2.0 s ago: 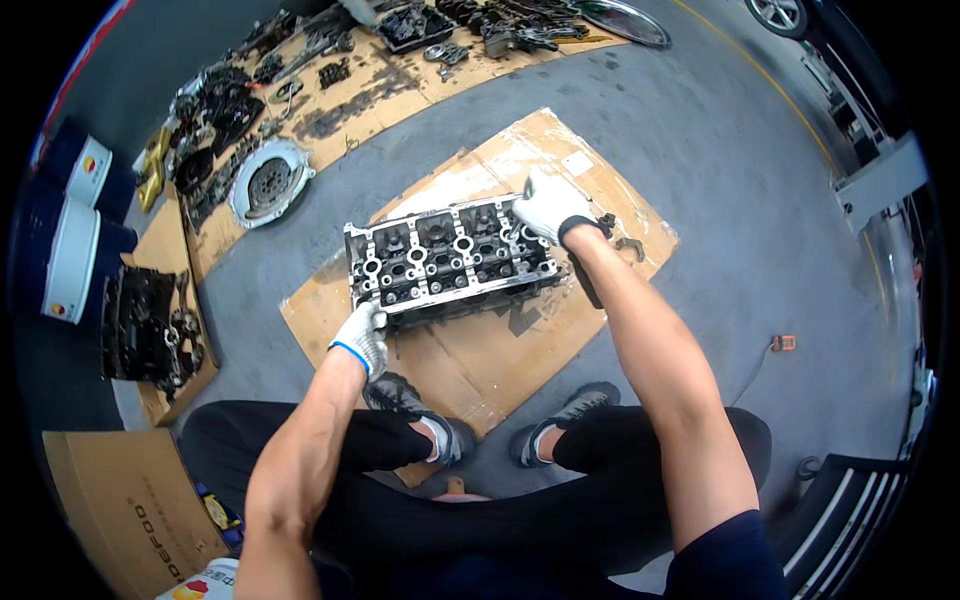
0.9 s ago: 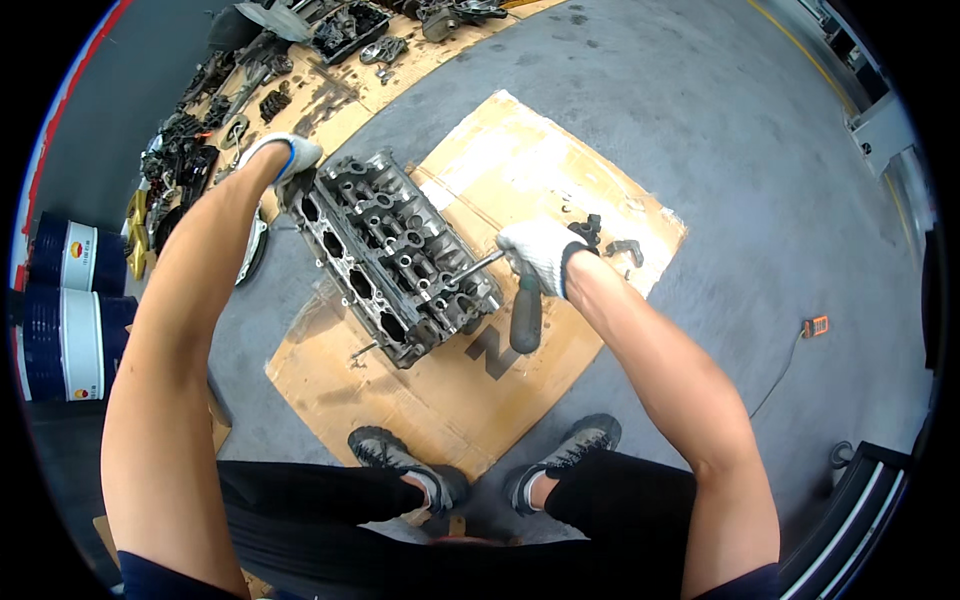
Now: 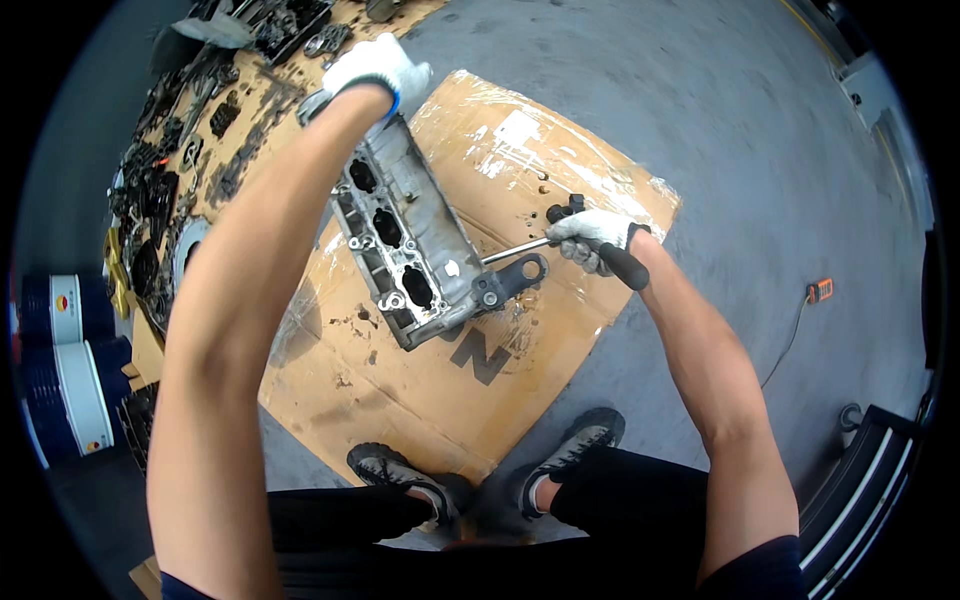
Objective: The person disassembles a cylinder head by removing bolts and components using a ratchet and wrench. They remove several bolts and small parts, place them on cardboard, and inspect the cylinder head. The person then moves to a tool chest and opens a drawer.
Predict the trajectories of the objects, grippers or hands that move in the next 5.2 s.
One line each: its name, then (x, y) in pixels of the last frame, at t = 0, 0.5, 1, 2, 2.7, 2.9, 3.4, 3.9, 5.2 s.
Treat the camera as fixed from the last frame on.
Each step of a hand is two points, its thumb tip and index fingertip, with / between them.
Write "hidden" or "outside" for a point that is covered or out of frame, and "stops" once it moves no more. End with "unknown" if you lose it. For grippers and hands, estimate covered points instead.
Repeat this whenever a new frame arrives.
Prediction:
aluminium cylinder head: (408, 225) (387, 204) (389, 236) (393, 210) (406, 208) (390, 212) stops
ratchet wrench with extension bar: (555, 240) (554, 243) (501, 273) (559, 264) (558, 268) (563, 268) (558, 277) (557, 287) (557, 261)
left hand: (427, 63)/(382, 52) (483, 285)/(472, 266) (408, 299)/(395, 275) (491, 342)/(480, 319) (483, 303)/(456, 305) (494, 266)/(471, 272) (557, 266)/(539, 286) (551, 274)/(542, 289) (555, 266)/(556, 280)
right hand: (551, 231)/(559, 240) (554, 250)/(554, 249) (503, 253)/(502, 250) (564, 300)/(563, 311) (556, 301)/(546, 311) (564, 313)/(552, 321) (584, 304)/(580, 323) (590, 297)/(582, 305) (593, 270)/(577, 287)

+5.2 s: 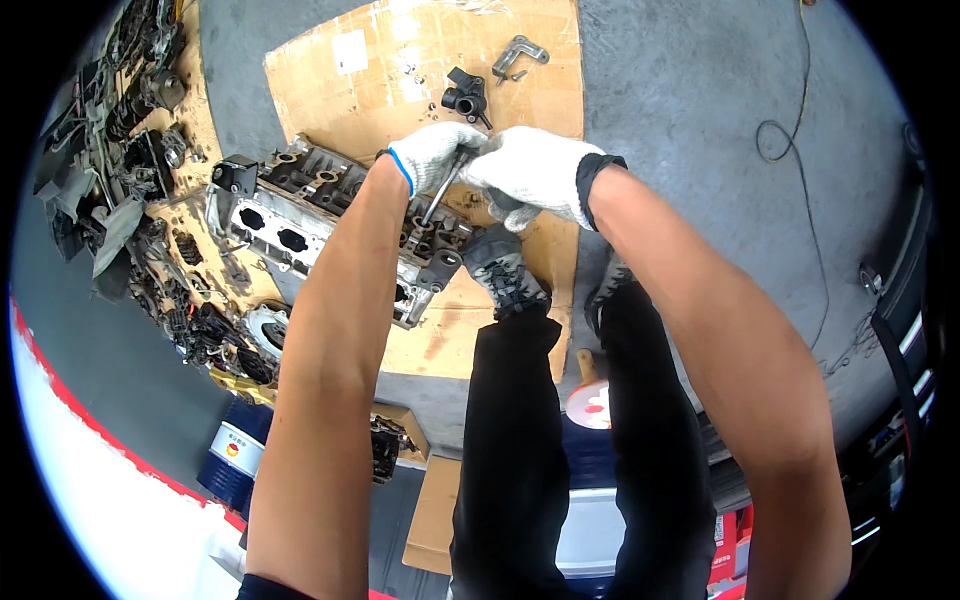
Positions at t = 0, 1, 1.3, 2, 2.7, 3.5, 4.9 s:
ratchet wrench with extension bar: (462, 154) (492, 155) (481, 155) (490, 166) (487, 158) (498, 159) (478, 168)
left hand: (479, 136)/(491, 144) (488, 138)/(482, 137) (475, 128)/(483, 136) (478, 137)/(482, 153) (472, 131)/(476, 149) (481, 126)/(482, 148) (463, 137)/(460, 151)
right hand: (476, 174)/(479, 194) (541, 183)/(542, 176) (525, 191)/(529, 183) (522, 194)/(536, 199) (528, 180)/(535, 181) (528, 178)/(543, 182) (513, 193)/(523, 189)

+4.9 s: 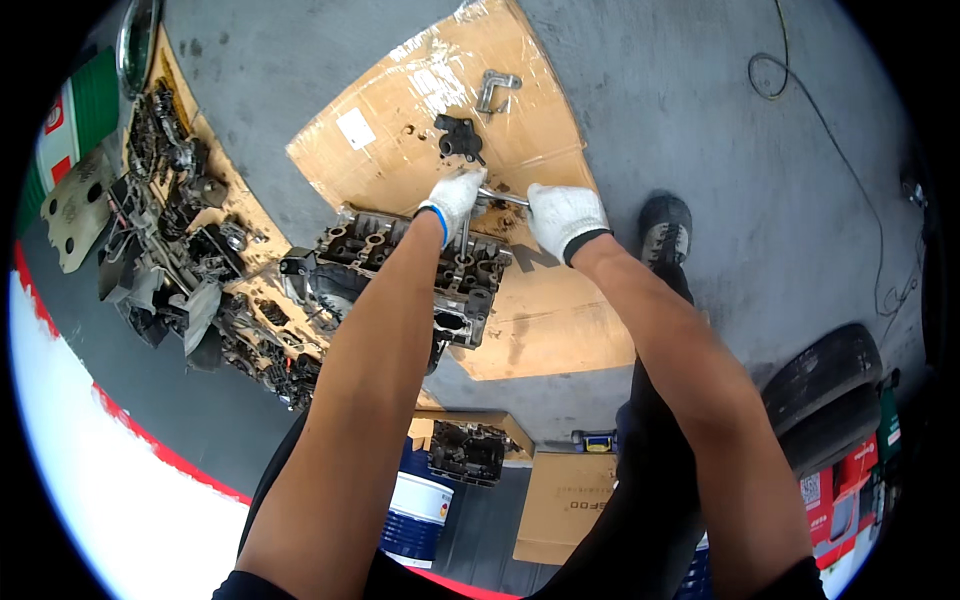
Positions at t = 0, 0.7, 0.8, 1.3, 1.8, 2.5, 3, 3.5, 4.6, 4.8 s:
ratchet wrench with extension bar: (498, 196) (516, 199) (517, 198) (503, 194) (512, 195) (458, 142) (463, 149) (440, 191) (463, 186) (459, 193)
left hand: (478, 172)/(482, 182) (499, 173)/(504, 187) (498, 170)/(502, 186) (481, 170)/(486, 183) (492, 177)/(504, 186) (447, 107)/(457, 128) (456, 120)/(465, 140) (447, 166)/(451, 177) (447, 162)/(453, 171) (437, 175)/(446, 183)
right hand: (532, 213)/(541, 206) (545, 212)/(561, 212) (545, 210)/(561, 211) (539, 193)/(544, 186) (545, 199)/(548, 192) (490, 168)/(501, 165) (497, 175)/(502, 171) (428, 226)/(451, 226) (496, 199)/(513, 199) (487, 192)/(502, 187)

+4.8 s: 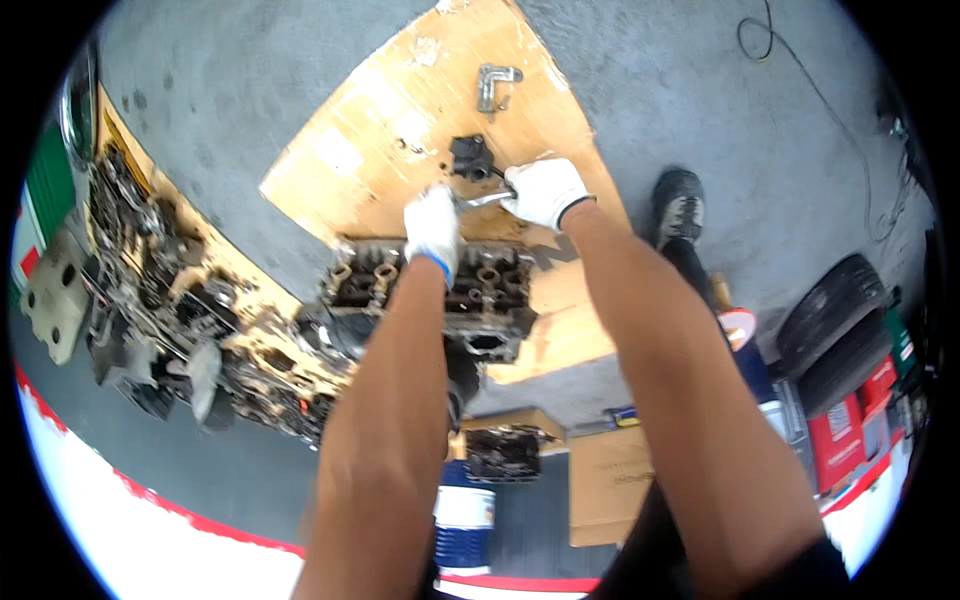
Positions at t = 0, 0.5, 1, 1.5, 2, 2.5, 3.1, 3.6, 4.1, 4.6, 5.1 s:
ratchet wrench with extension bar: (474, 202) (481, 208) (448, 127) (413, 143) (402, 154) (402, 202) (408, 201) (414, 207) (408, 211) (375, 135) (353, 154)
left hand: (445, 186)/(455, 193) (455, 171)/(466, 183) (410, 84)/(432, 110) (388, 105)/(406, 132) (380, 120)/(393, 140) (382, 173)/(394, 189) (401, 173)/(410, 187) (393, 180)/(406, 194) (393, 176)/(407, 184) (352, 95)/(373, 111) (341, 113)/(357, 131)
right hand: (508, 198)/(521, 190) (524, 229)/(528, 219) (505, 148)/(522, 139) (466, 158)/(473, 154) (448, 174)/(458, 168) (440, 223)/(453, 210) (448, 212)/(454, 208) (466, 210)/(475, 202) (446, 228)/(459, 223) (444, 150)/(449, 141) (409, 171)/(420, 165)

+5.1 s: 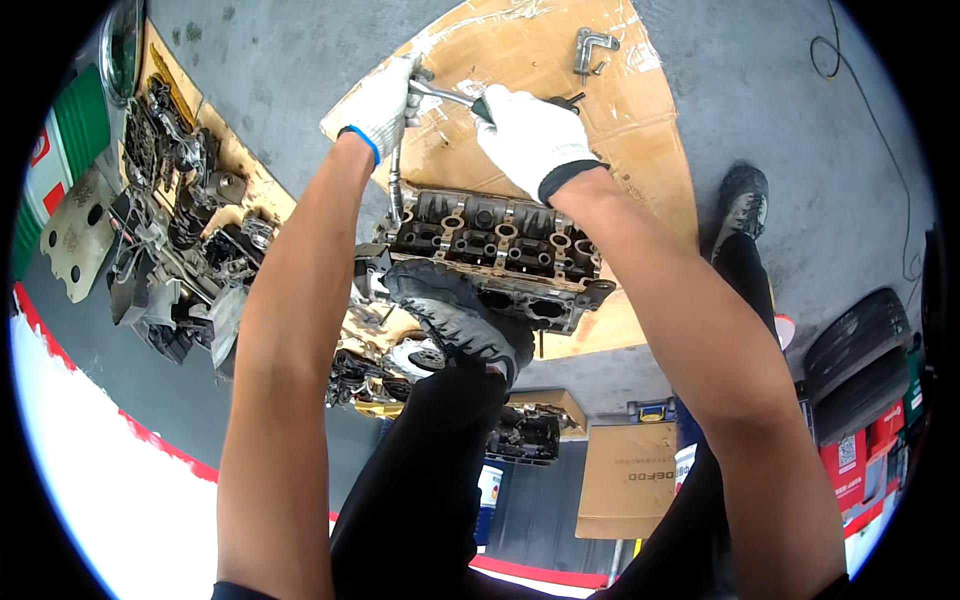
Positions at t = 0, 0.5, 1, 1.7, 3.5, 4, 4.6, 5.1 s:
aluminium cylinder head: (483, 252) (483, 252) (483, 252) (483, 252) (478, 282) (477, 257) (486, 248) (525, 316)
ratchet wrench with extension bar: (435, 91) (433, 99) (402, 156) (432, 147) (736, 91) (739, 120) stops
left hand: (414, 60)/(427, 80) (412, 70)/(420, 91) (399, 127)/(412, 137) (409, 127)/(419, 142) (380, 327)/(362, 325) (344, 274)/(332, 261) (351, 342)/(350, 331) (451, 406)/(456, 399)
right hand: (487, 120)/(497, 117) (489, 115)/(490, 115) (416, 183)/(435, 186) (464, 150)/(482, 153) (752, 149)/(756, 155) (603, 255)/(597, 203) (594, 219)/(624, 196) (527, 215)/(538, 199)

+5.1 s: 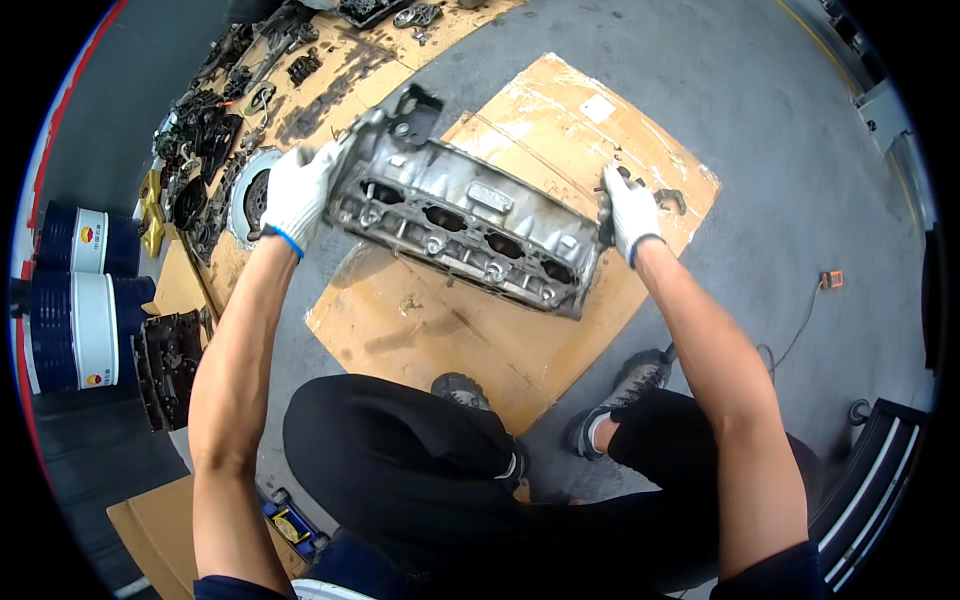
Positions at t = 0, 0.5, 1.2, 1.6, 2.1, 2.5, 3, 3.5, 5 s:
aluminium cylinder head: (465, 217) (449, 261) (448, 254) (446, 249) (446, 246) (445, 247) (441, 272) (455, 289) (480, 256)
left hand: (329, 150)/(327, 165) (314, 235)/(327, 238) (314, 196)/(322, 205) (318, 194)/(326, 202) (319, 193)/(326, 202) (320, 193)/(326, 202) (316, 274)/(321, 280) (334, 306)/(331, 305) (377, 346)/(377, 328)
right hand: (604, 167)/(600, 182) (501, 141)/(529, 158) (492, 140)/(513, 152) (499, 144)/(516, 155) (501, 150)/(517, 160) (506, 151)/(519, 161) (529, 168)/(533, 180) (531, 184)/(538, 204) (657, 278)/(658, 263)

